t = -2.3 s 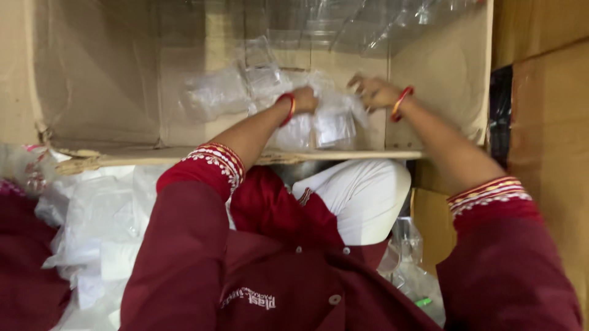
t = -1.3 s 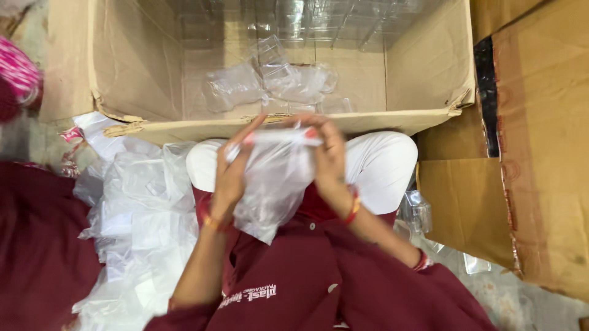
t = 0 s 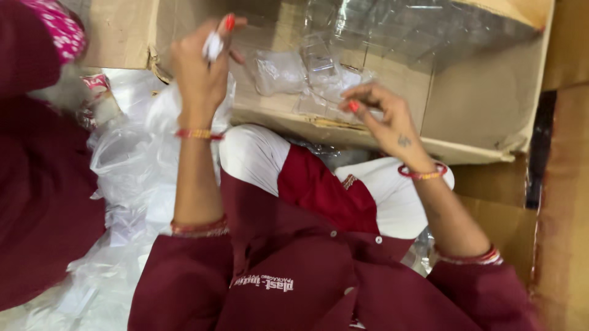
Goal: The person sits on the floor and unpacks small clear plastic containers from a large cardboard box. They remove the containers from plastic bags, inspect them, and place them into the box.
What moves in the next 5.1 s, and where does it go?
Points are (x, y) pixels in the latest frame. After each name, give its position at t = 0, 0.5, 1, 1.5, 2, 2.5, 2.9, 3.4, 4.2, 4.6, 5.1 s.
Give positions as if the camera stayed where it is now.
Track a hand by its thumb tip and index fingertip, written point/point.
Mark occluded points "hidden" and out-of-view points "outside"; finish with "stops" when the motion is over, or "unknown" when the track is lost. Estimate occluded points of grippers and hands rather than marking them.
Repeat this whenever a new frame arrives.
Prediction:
crumpled white plastic wad: (198, 92) (202, 100) (205, 102) (200, 99) (193, 90) (176, 89) (265, 145) (296, 179) (302, 197) (296, 203) (298, 200)
clear plastic bag: (278, 72) (278, 72) (277, 95) (280, 54) (229, 12) (243, 53) (329, 150) (317, 159) (309, 163) (307, 155) (314, 157)
small clear plastic container: hidden hidden hidden hidden hidden (320, 47) (367, 142) (368, 147) (355, 162) (345, 162) (353, 165)
left hand: (228, 38)/(236, 35) (253, 64)/(255, 53) (259, 63)/(257, 53) (274, 74)/(265, 51) (228, 41)/(219, 25) (258, 71)/(235, 18) (340, 162)/(347, 126) (338, 180)/(331, 125) (323, 163)/(338, 139) (328, 156)/(328, 146) (332, 157)/(339, 141)
right hand: (350, 110)/(342, 99) (294, 85)/(267, 49) (301, 100)/(298, 86) (293, 37)/(293, 48) (280, 94)/(254, 88) (314, 72)/(321, 22) (381, 166)/(377, 119) (412, 172)/(387, 131) (402, 175)/(375, 133) (374, 178)/(369, 135) (384, 172)/(374, 135)

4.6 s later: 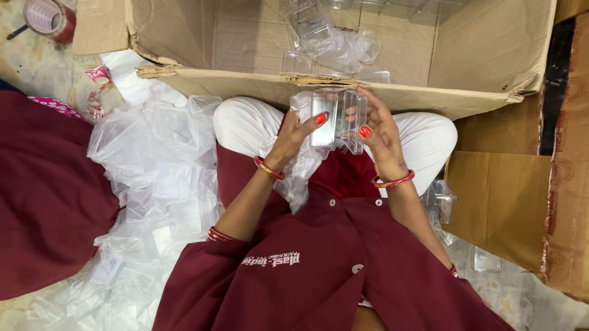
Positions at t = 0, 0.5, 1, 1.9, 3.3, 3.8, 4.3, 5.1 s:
crumpled white plastic wad: (296, 170) (296, 165) (294, 169) (301, 165) (230, 17) (223, 29) (217, 40) (253, 46)
clear plastic bag: (302, 120) (306, 119) (313, 121) (312, 120) (314, 4) (299, 2) (287, 1) outside
small clear plastic container: (337, 120) (344, 121) (336, 128) (337, 129) (423, 5) (379, 86) (368, 80) (368, 80)
small clear plastic container: (308, 23) (308, 23) (308, 23) (308, 23) (308, 23) (308, 23) (307, 31) (294, 18)
left hand: (323, 119)/(325, 110) (325, 117)/(333, 102) (335, 129)/(328, 110) (334, 125)/(336, 114) outside unknown
right hand: (365, 132)/(362, 91) (377, 125)/(368, 91) (349, 135)/(354, 100) (346, 141)/(352, 99) (434, 27)/outside (384, 92)/(378, 75) (319, 22)/(315, 17) (298, 47)/outside

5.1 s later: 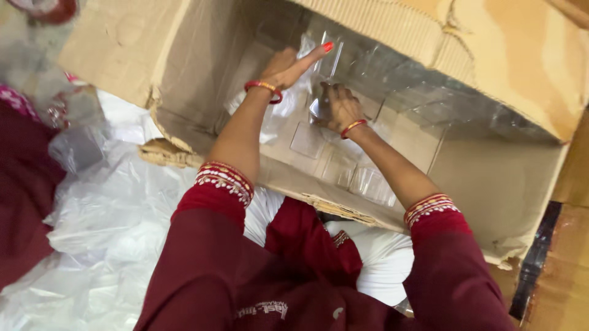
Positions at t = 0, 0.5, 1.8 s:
crumpled white plastic wad: (271, 109) (300, 167) (264, 245)
clear plastic bag: (304, 60) (353, 187) (341, 245)
small clear plastic container: (322, 101) (490, 235) (380, 263)
left hand: (326, 51)/(294, 76) (363, 146)/(381, 175) (367, 266)/(342, 239)
right hand: (314, 120)/(323, 75) (514, 262)/(503, 177) (383, 294)/(410, 236)

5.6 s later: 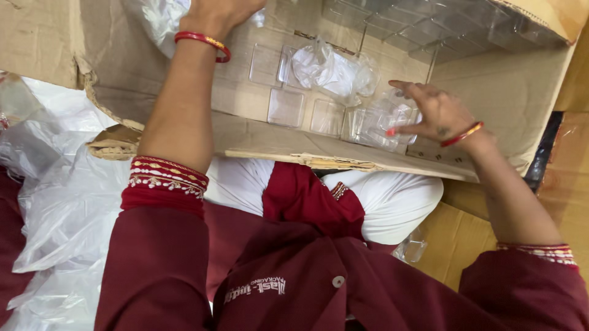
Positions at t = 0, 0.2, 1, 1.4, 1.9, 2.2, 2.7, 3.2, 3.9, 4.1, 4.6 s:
crumpled white plastic wad: hidden (159, 8) (168, 7) (304, 78) (255, 138) (278, 196) (336, 208) (327, 210) (323, 110) (320, 120) (332, 199)
clear plastic bag: hidden outside outside outside (332, 211) (351, 243) (343, 151) (343, 161) (367, 71) (374, 88) (400, 160)
clear plastic bag: (333, 72) (333, 72) (371, 28) (383, 54) (388, 116) (396, 164) (363, 201) (398, 201) (386, 97) (381, 92) (437, 199)
right hand: (393, 131)/(394, 79) (390, 128)/(377, 96) (385, 13)/(389, 12) (422, 34)/(412, 41) (387, 114)/(375, 108) (404, 143)/(384, 124) (421, 210)/(410, 163) (453, 186)/(466, 156) (413, 98)/(410, 87) (403, 111)/(395, 99) (472, 163)/(485, 152)

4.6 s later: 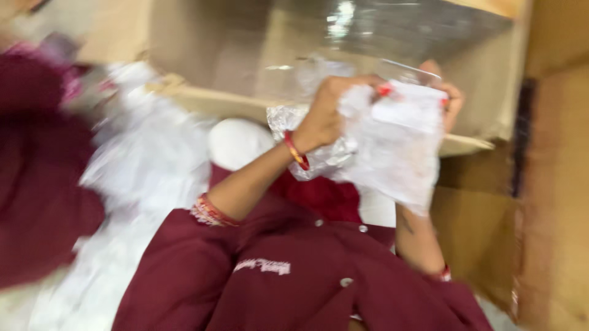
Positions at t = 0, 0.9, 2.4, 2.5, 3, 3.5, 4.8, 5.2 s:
crumpled white plastic wad: (304, 143) (87, 187) (304, 171) (303, 171) (225, 111) (298, 142) (310, 126) (230, 161)
clear plastic bag: (354, 103) hidden (356, 143) (361, 144) (365, 161) (367, 181) (393, 62) (234, 171)
left hand: (368, 98)/(378, 85) (127, 128)/(130, 104) (306, 107)/(319, 115) (292, 105)/(307, 115) (296, 142)/(308, 121) (370, 160)/(370, 167) (371, 56)/(361, 69) (232, 102)/(246, 103)
right hand: (417, 100)/(423, 87) (325, 158)/(322, 156) (412, 138)/(412, 139) (420, 137)/(419, 136) (420, 137)/(416, 129) (409, 146)/(399, 145) (417, 84)/(418, 68) (313, 139)/(301, 142)

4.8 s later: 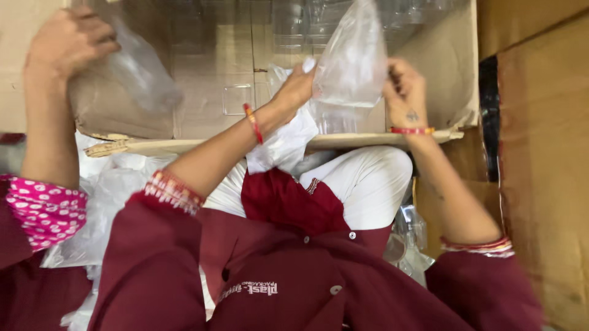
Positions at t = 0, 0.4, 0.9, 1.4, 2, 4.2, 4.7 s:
crumpled white plastic wad: (281, 143) (203, 201) (47, 319) (128, 100) (172, 110) (185, 75) (179, 86)
clear plastic bag: (352, 63) (205, 218) (136, 247) hidden hidden hidden hidden
clear plastic bag: (283, 78) (283, 78) (283, 78) (283, 78) (283, 78) (239, 128) (233, 121)
clear plastic bag: hidden (206, 85) (206, 85) (211, 87) (252, 86) (264, 50) (253, 46)
left hand: (328, 61)/(321, 72) (184, 150)/(201, 145) (82, 205)/(69, 196) (210, 101)/(189, 75) (246, 88)/(233, 92) (268, 65)/(259, 40) unknown
right hand: (380, 81)/(378, 64) (280, 169)/(268, 173) (255, 185)/(244, 183) (315, 107)/(306, 97) (313, 111)/(312, 94) (295, 43)/(303, 47) (308, 133)/(298, 92)

